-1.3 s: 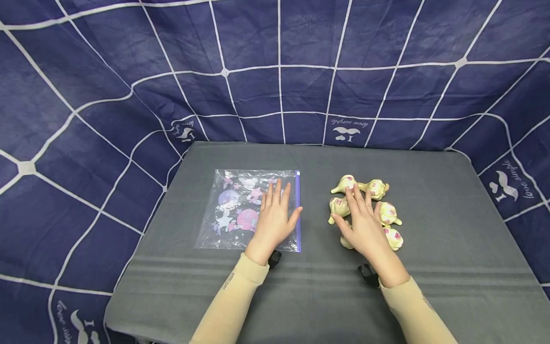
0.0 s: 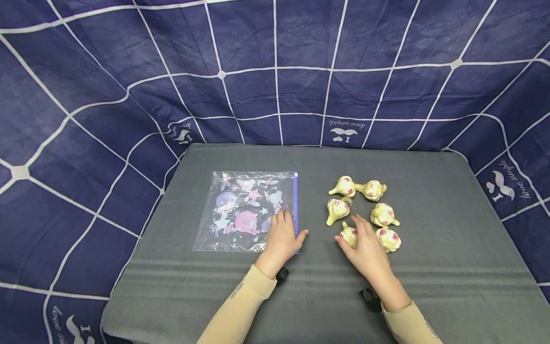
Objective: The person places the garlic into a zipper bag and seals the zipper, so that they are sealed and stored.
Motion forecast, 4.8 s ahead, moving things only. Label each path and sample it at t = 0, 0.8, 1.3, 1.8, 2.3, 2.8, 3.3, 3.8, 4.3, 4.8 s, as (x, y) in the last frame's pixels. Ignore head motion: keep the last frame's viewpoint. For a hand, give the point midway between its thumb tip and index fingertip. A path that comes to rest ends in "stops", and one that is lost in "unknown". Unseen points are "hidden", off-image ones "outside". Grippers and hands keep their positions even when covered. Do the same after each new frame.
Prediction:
garlic bulb: (349, 237) (348, 239) (348, 239) (349, 238) (349, 232) (344, 224) (331, 215) (320, 208) (293, 200) (290, 195)
left hand: (295, 224) (293, 233) (289, 232) (284, 232) (280, 230) (284, 229) (283, 230) (279, 225) (278, 224) (276, 222)
right hand: (345, 229) (343, 238) (346, 239) (346, 239) (342, 231) (337, 224) (323, 214) (311, 208) (285, 200) (282, 196)

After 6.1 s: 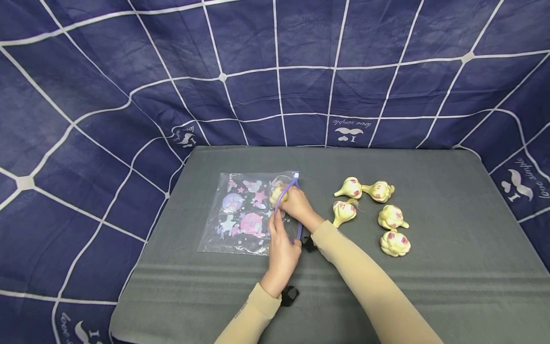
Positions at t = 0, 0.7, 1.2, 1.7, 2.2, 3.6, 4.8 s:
garlic bulb: (395, 244) (395, 244) (395, 244) (395, 244) (395, 240) (401, 235) (308, 204)
right hand: (275, 196) (285, 197) (333, 192) (403, 230) (399, 239) (396, 235) (299, 205)

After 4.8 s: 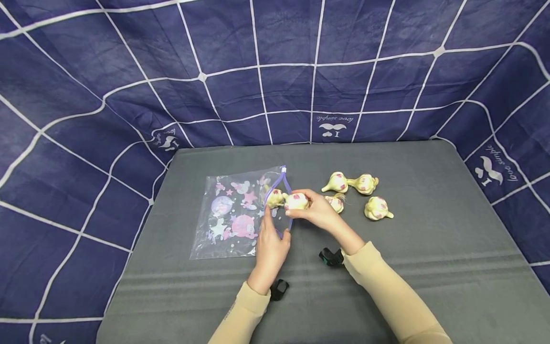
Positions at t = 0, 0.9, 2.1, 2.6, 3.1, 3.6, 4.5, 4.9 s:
garlic bulb: (297, 202) (282, 206) (274, 198) (270, 207) stops
right hand: (287, 203) (273, 206) (272, 199) (295, 194) (351, 186) (375, 193) (374, 208) (372, 211)

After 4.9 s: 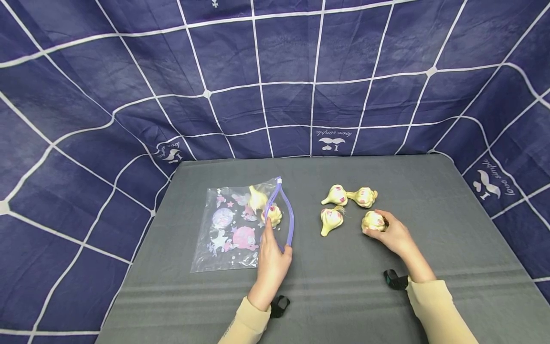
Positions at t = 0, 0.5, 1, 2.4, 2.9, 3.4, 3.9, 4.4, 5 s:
garlic bulb: (373, 222) (372, 216) (350, 200) (284, 219) (278, 217) (279, 213) (270, 210) (263, 210) (263, 207)
right hand: (371, 223) (372, 215) (349, 200) (281, 219) (272, 221) (271, 216) (266, 213) (262, 206) (286, 203)

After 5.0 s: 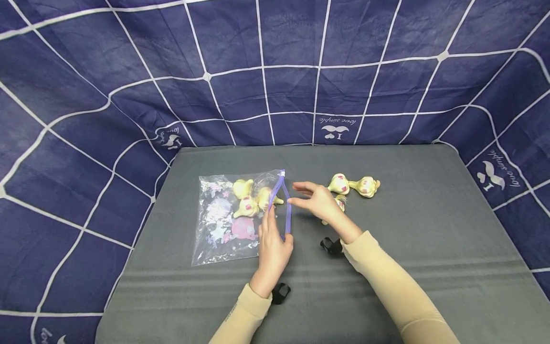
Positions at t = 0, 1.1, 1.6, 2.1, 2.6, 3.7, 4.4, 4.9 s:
garlic bulb: (367, 186) (367, 186) (367, 184) (366, 184) (367, 184) (327, 172) (286, 200) (278, 210)
right hand: (289, 193) (372, 174) (366, 181) (366, 182) (366, 183) (326, 171) (281, 201) (270, 211)

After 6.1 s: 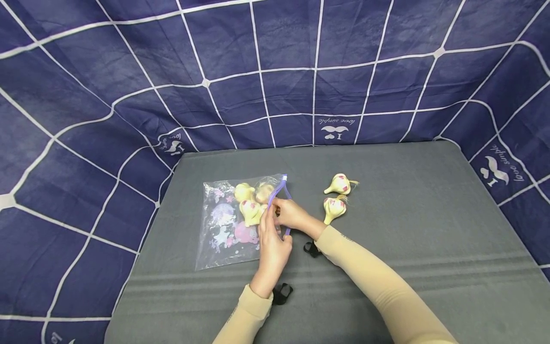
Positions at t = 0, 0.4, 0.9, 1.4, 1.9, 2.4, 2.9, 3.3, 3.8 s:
garlic bulb: (334, 207) (334, 207) (334, 207) (334, 207) (333, 207) (333, 206) (334, 206) (329, 192) (315, 189)
right hand: (267, 220) (268, 214) (297, 193) (335, 184) (334, 200) (332, 206) (333, 205) (329, 193) (314, 188)

